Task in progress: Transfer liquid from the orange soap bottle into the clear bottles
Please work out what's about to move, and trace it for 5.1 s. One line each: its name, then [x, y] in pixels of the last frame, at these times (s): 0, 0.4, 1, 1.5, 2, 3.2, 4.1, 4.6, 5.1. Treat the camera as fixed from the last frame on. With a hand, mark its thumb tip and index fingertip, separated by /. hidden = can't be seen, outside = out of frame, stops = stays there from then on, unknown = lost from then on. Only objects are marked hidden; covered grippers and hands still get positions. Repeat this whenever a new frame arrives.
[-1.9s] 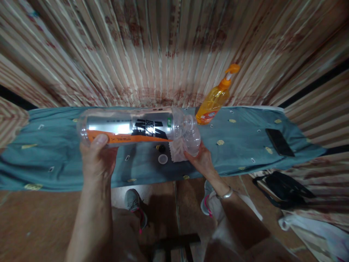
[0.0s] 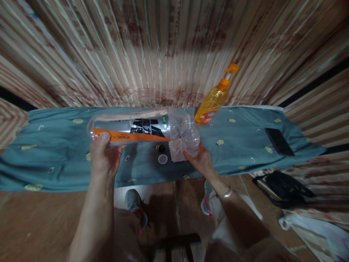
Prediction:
large clear bottle with silver and orange label: [136, 127] [137, 127] [135, 128] [128, 127] [135, 129] [149, 133] [137, 130] [128, 127] [126, 128]
left hand: [112, 130]/[111, 121] [110, 130]/[113, 123] [110, 130]/[109, 120] [106, 129]/[100, 112] [109, 129]/[113, 119] [125, 133]/[133, 134] [113, 131]/[111, 123] [108, 131]/[91, 109] [106, 131]/[92, 114]

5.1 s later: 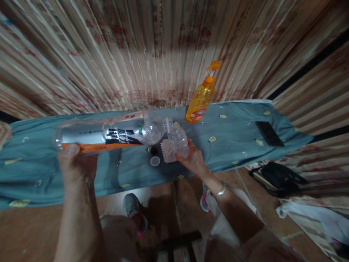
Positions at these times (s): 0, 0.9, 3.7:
left hand: [86, 139]/[71, 123] [87, 142]/[66, 124] [81, 143]/[48, 105]

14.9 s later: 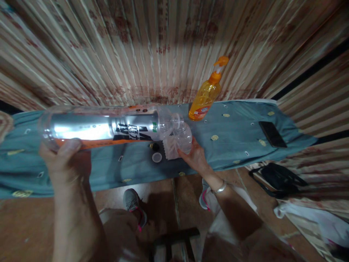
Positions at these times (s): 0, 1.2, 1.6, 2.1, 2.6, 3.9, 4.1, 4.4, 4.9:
left hand: [89, 137]/[27, 90] [90, 139]/[30, 92] [89, 145]/[57, 109] [88, 145]/[61, 111] [89, 146]/[68, 118] [86, 143]/[66, 117] stops

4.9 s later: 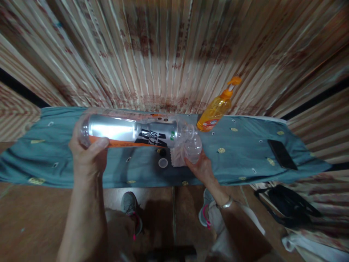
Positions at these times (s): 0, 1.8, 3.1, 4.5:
left hand: [112, 140]/[99, 115] [111, 141]/[96, 112] [110, 136]/[103, 137] [110, 135]/[103, 136]

